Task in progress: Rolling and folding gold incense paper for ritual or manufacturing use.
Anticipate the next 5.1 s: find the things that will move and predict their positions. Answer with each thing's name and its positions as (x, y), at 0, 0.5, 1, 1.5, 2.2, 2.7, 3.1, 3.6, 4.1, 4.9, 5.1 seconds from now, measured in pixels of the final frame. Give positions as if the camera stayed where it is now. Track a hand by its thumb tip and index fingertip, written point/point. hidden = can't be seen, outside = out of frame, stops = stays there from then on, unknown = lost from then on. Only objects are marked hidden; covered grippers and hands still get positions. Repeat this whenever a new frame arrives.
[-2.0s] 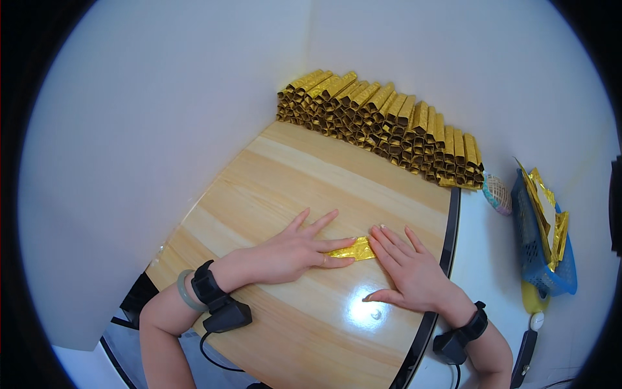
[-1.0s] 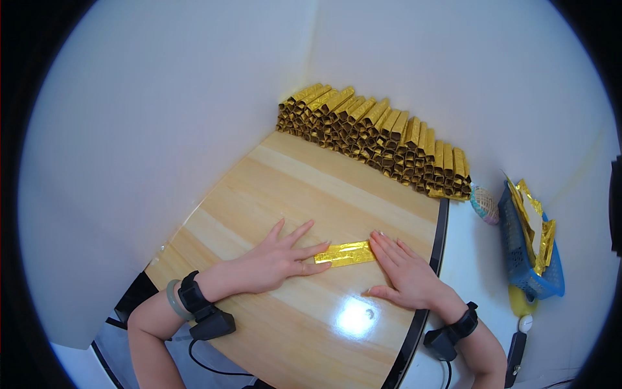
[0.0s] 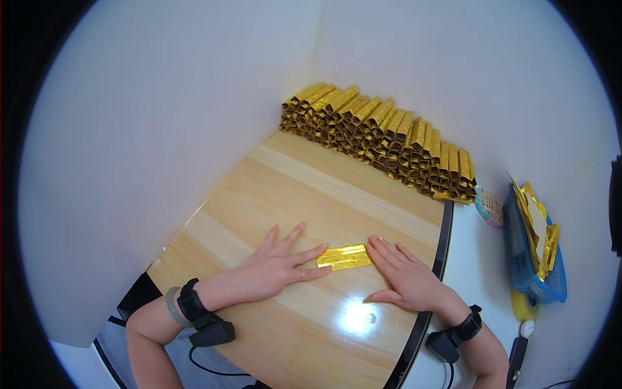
gold foil paper sheet: (350, 257) (362, 253) (362, 263) (359, 264) (352, 282) (350, 283) (350, 281) (356, 274) (349, 279) stops
right hand: (368, 301)/(371, 245) (373, 300)/(378, 248) (372, 315)/(376, 256) (378, 309)/(379, 257) (361, 327)/(368, 268) (369, 303)/(365, 265) (366, 306)/(369, 257) (365, 310)/(367, 260) (364, 306)/(370, 259) (362, 303)/(367, 257) (371, 291)/(378, 256)

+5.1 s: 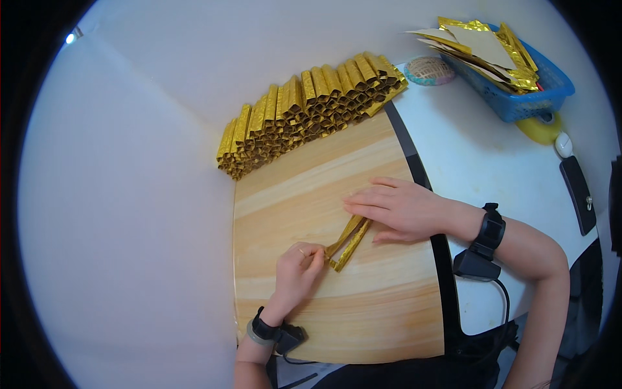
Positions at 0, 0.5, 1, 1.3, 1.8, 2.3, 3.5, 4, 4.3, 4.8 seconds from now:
gold foil paper sheet: (351, 238) (345, 228) (352, 236) (355, 241) (358, 246) (361, 246) (361, 250) stops
left hand: (320, 253)/(320, 250) (315, 241)/(312, 239) (338, 267)/(334, 264) (337, 270)/(333, 268) (340, 277)/(336, 272) (342, 278)/(336, 274) (341, 288)/(352, 264) (348, 288)/(360, 261) (349, 291)/(366, 266) (337, 300)/(348, 275)
right hand: (373, 239)/(353, 210) (383, 233)/(379, 229) (388, 238)/(379, 234) (389, 233)/(385, 227) (396, 237)/(395, 230) (396, 235)/(396, 226) (397, 239)/(394, 226) (402, 251)/(379, 238) (409, 252)/(374, 237) (415, 248)/(376, 234)

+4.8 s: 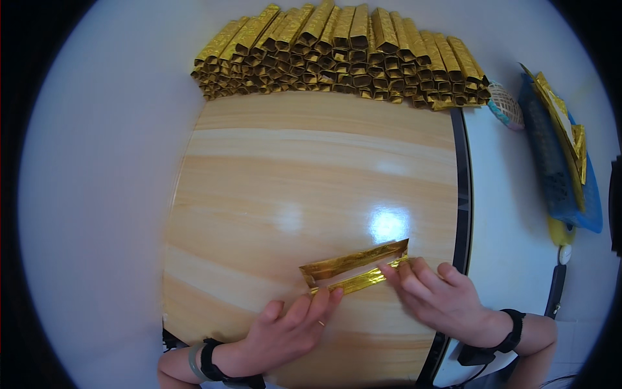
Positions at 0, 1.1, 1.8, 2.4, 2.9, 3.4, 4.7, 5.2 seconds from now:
left hand: (306, 315)/(331, 291) (338, 268)/(363, 249) (312, 285)/(309, 280) (305, 287)/(309, 274) (308, 299)/(304, 291) (308, 295)/(304, 287) (314, 306)/(319, 290) (310, 296)/(308, 289)
right hand: (419, 288)/(389, 261) (417, 292)/(386, 273) (396, 274)/(386, 250) (402, 276)/(406, 271) (401, 281)/(407, 272) (400, 276)/(407, 269) (396, 285)/(398, 275) (396, 280)/(405, 274)

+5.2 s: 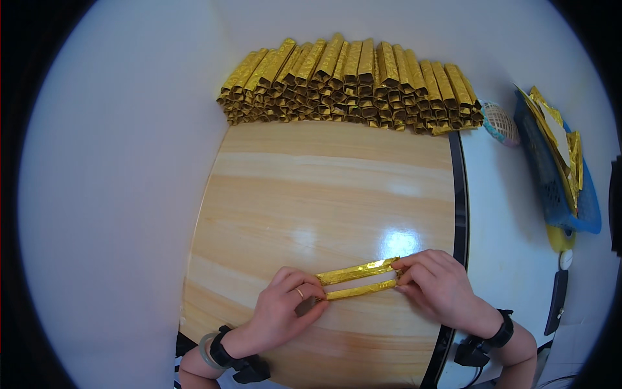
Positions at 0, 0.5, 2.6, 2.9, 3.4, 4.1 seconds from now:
left hand: (323, 303)/(321, 297) (325, 298)/(317, 295) (317, 291)/(311, 291) (320, 291)/(310, 294) (316, 290)/(310, 291) (324, 291)/(322, 279)
right hand: (401, 289)/(409, 281) (400, 274)/(406, 269) (403, 279)/(413, 275) (402, 279)/(411, 275) (402, 278)/(413, 268) (407, 285)/(392, 263)

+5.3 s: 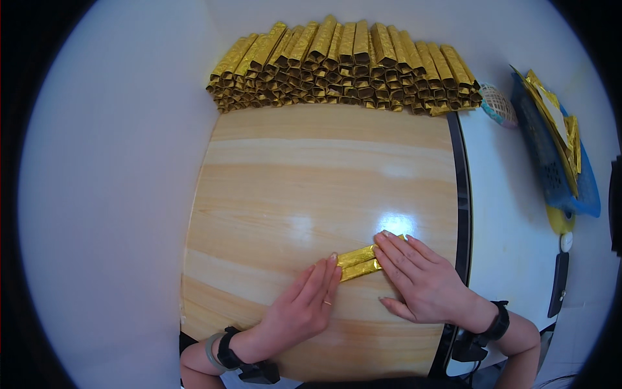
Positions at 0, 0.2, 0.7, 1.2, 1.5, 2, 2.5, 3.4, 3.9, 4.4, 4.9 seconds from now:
left hand: (319, 297)/(333, 268) (323, 298)/(340, 270) (325, 305)/(338, 274) (320, 311)/(320, 281) (321, 309)/(319, 281) (339, 311)/(348, 273) (338, 312)/(346, 272) (330, 305)/(339, 273) (324, 303)/(336, 275) (316, 302)/(335, 277) (318, 299)/(335, 275)
right hand: (382, 301)/(383, 251) (376, 309)/(373, 254) (381, 315)/(380, 247) (382, 314)/(381, 247) (382, 314)/(370, 256) (374, 314)/(374, 245) (372, 331)/(371, 260) unknown

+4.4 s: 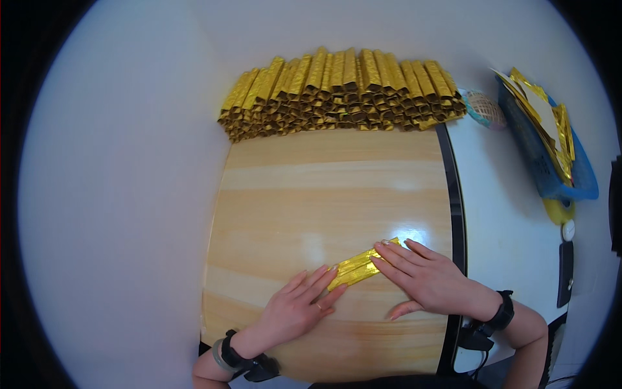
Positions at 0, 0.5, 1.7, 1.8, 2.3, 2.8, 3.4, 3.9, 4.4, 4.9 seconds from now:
gold foil paper sheet: (361, 266) (364, 269) (367, 254) (364, 255) (362, 250) (362, 247) (361, 244) (365, 250) stops
left hand: (328, 310)/(343, 286) (330, 307)/(343, 283) (331, 284)/(340, 265) (333, 281)/(340, 265) (335, 267)/(331, 262) (332, 251)/(324, 244) (334, 256)/(334, 250) (342, 268)/(352, 254) (339, 270)/(355, 262) (328, 274)/(343, 268)
right hand: (389, 321)/(379, 256) (389, 324)/(383, 256) (391, 291)/(388, 243) (394, 278)/(385, 245) (398, 254)/(395, 245) (391, 237)/(394, 229) (396, 237)/(396, 231) (394, 248)/(387, 240) (394, 257)/(380, 249) (404, 255)/(391, 246)

